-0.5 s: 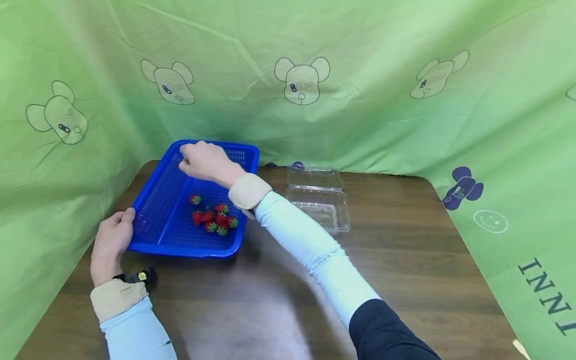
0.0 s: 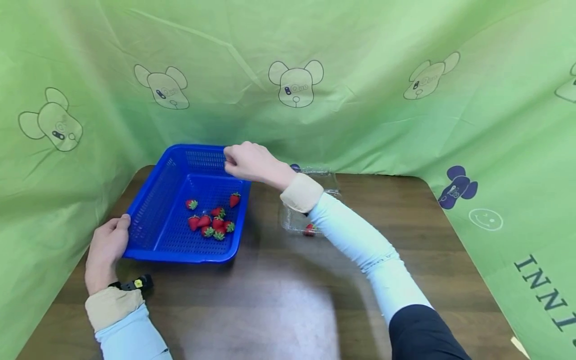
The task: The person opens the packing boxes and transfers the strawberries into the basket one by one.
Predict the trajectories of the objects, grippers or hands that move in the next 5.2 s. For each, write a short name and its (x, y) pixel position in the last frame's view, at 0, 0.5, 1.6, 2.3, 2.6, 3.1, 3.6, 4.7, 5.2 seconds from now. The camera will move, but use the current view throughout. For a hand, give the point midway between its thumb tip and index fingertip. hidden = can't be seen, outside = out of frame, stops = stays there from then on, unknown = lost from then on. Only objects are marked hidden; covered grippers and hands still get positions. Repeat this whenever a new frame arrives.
red strawberry: (310, 230) (310, 230) (309, 229) (308, 226) (308, 222) (306, 209) (307, 198) (260, 164) (216, 172)
right hand: (237, 163) (282, 186) (318, 227) (316, 226) (316, 221) (316, 208) (317, 199) (269, 161) (223, 168)

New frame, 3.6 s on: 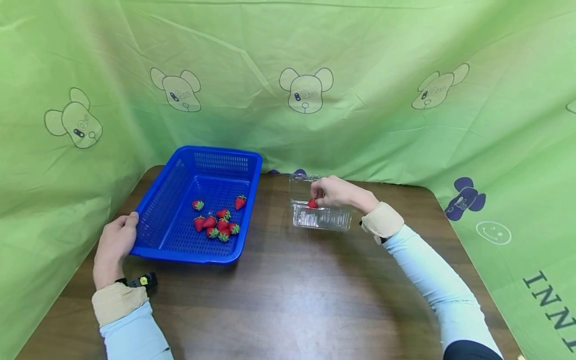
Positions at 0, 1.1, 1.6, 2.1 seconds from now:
red strawberry: (313, 203) (268, 167) (224, 174) hidden
right hand: (323, 204) (277, 164) (231, 170) unknown

